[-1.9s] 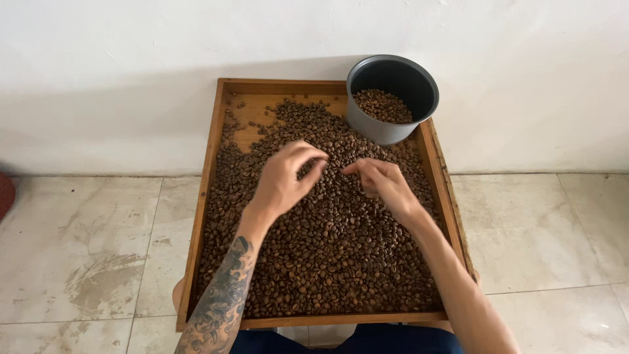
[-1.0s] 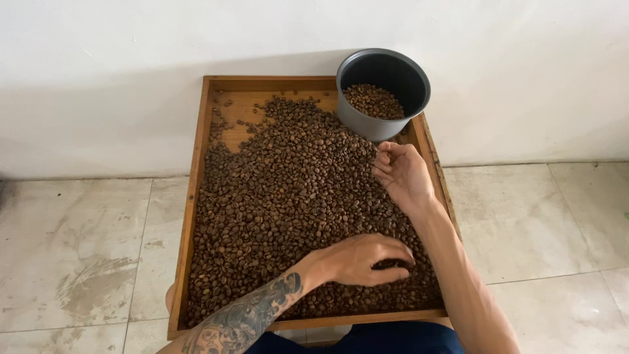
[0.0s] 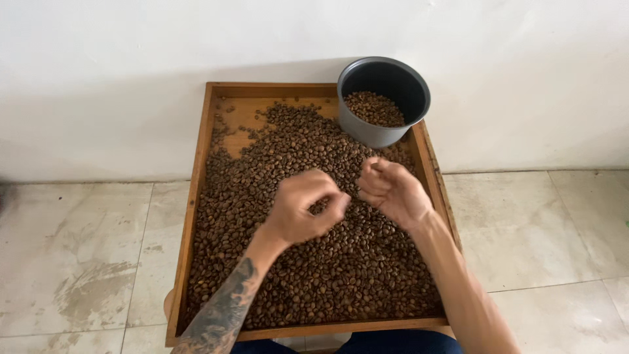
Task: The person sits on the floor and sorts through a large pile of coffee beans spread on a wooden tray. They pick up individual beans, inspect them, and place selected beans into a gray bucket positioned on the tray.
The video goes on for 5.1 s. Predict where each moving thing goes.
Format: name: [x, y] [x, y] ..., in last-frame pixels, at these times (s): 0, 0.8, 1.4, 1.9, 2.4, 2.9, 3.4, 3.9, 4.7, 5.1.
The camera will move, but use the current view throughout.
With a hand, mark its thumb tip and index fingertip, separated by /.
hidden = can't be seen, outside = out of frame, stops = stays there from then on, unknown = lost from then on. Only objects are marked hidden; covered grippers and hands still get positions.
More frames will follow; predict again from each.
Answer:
left hand: [349, 202]/[338, 215] [325, 173]/[325, 178] [277, 147]/[289, 148] [252, 136]/[262, 131] [266, 138]/[273, 132] [268, 138]/[273, 131] [271, 139]/[275, 133] [281, 149]/[286, 143] [266, 149]/[271, 139] [257, 146]/[262, 137]
right hand: [379, 164]/[362, 169] [369, 164]/[357, 162] [354, 113]/[357, 97] [303, 198]/[292, 165] [387, 167]/[375, 143] [352, 178]/[343, 157] [289, 251]/[267, 243] [325, 176]/[319, 170] [301, 210]/[293, 204] [261, 276]/[256, 271]

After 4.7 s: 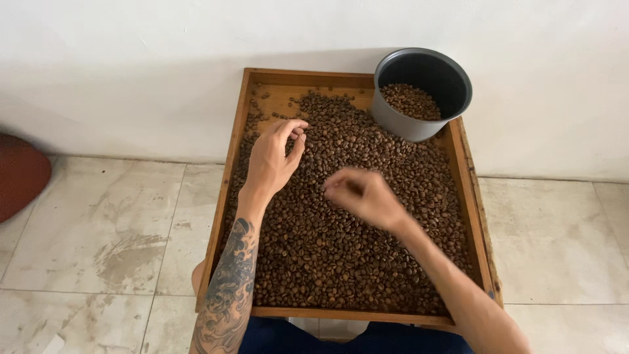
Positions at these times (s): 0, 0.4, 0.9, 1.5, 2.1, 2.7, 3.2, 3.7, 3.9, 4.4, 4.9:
left hand: [301, 134]/[307, 125] [293, 131]/[298, 123] [315, 128]/[311, 119] [430, 237]/[437, 215] [324, 137]/[330, 131] [332, 134]/[333, 134] [317, 130]/[326, 131] [337, 151]/[336, 144] [334, 149]/[334, 144] [319, 134]/[320, 143] [319, 141]/[318, 138]
right hand: [331, 197]/[323, 190] [287, 256]/[283, 251] [370, 168]/[353, 169] [449, 128]/[437, 131] [443, 129]/[433, 132] [437, 130]/[425, 133] [432, 131]/[419, 134] [427, 133]/[414, 137] [426, 132]/[412, 136] stops

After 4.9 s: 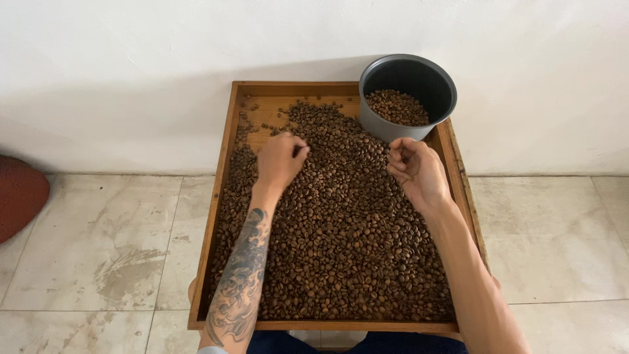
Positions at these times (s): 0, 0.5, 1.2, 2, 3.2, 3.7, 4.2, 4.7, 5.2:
small bunch of coffee beans: hidden hidden hidden [382, 182] [387, 175] [386, 175] [388, 177] [397, 169] [402, 166]
left hand: [307, 151]/[306, 147] [310, 151]/[312, 146] [319, 133]/[322, 136] [284, 144]/[287, 139] [322, 150]/[326, 147] [325, 144]/[326, 144] [333, 165]/[339, 160] [322, 167]/[323, 165] [359, 190]/[367, 183]
right hand: [406, 140]/[391, 144] [403, 142]/[389, 146] [400, 148]/[383, 146] [386, 155]/[361, 150] [398, 148]/[371, 144] [398, 147]/[371, 144] [399, 148]/[371, 144] [411, 144]/[385, 138] [417, 143]/[391, 137]

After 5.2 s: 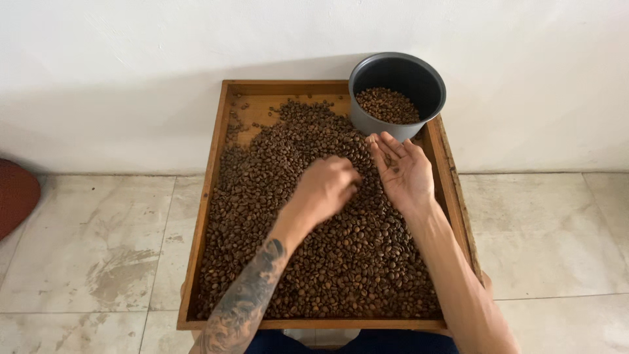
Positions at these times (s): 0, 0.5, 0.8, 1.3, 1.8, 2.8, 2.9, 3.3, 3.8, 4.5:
left hand: [349, 189]/[358, 181] [340, 184]/[340, 178] [339, 183]/[340, 181] [341, 168]/[339, 170] [320, 137]/[325, 124] [288, 130]/[290, 116] [289, 131]/[289, 117] [288, 132]/[288, 117] [288, 137]/[287, 119] [287, 135]/[286, 123]
right hand: [407, 141]/[381, 135] [407, 139]/[381, 134] [404, 139]/[379, 135] [404, 142]/[377, 136] [387, 140]/[370, 140] [336, 219]/[325, 214] [335, 221]/[325, 215] [356, 191]/[354, 189] [393, 84]/[401, 58] [340, 183]/[345, 179]

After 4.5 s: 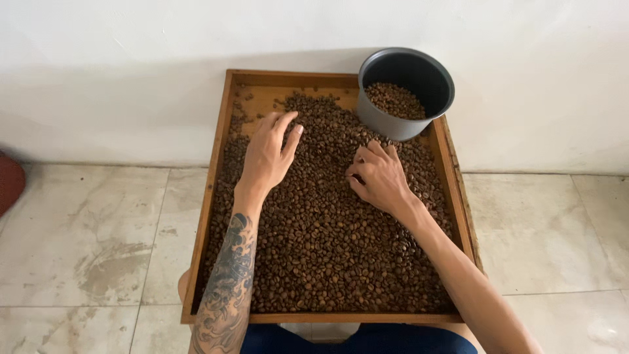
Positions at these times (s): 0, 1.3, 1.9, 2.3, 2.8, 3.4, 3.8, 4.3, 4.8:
single coffee bean: hidden hidden hidden hidden hidden [341, 151] [368, 163] hidden hidden
left hand: [300, 126]/[297, 113] [292, 121]/[289, 113] [295, 130]/[291, 122] [303, 135]/[306, 128] [283, 134]/[286, 123] [282, 135]/[282, 122] [287, 137]/[288, 126] stops
right hand: [348, 176]/[353, 172] [333, 177]/[333, 153] [368, 172]/[372, 156] [363, 156]/[358, 144] [316, 141]/[310, 130] [336, 164]/[342, 148] [366, 165]/[360, 158] [379, 119]/[383, 111] [422, 154]/[419, 148]

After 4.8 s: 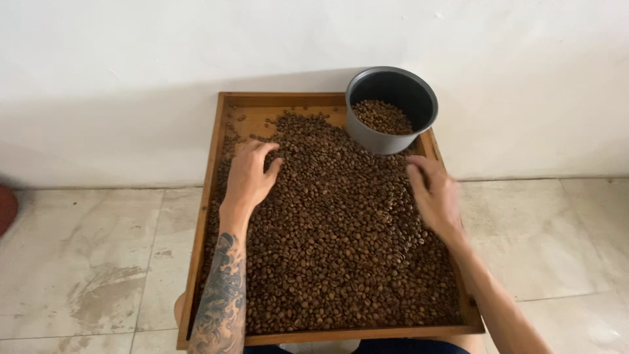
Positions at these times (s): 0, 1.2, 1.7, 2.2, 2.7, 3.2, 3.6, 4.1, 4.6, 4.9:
handful of coffee beans: hidden hidden hidden hidden hidden hidden [345, 182] [353, 182] [357, 186] [358, 187]
left hand: [281, 159]/[278, 147] [279, 156]/[277, 146] [280, 157]/[277, 146] [283, 158]/[281, 147] [283, 158]/[281, 147] [284, 154]/[281, 148] [287, 154]/[283, 147] [327, 159]/[334, 147] [317, 151]/[327, 141] [329, 159]/[335, 153]
right hand: [408, 168]/[405, 162] [393, 178]/[387, 176] [393, 186]/[392, 179] [376, 179]/[375, 174] [394, 162]/[397, 155] [303, 206]/[303, 179] [365, 156]/[332, 160] [373, 161]/[344, 149] [377, 160]/[344, 150] [383, 158]/[343, 150]

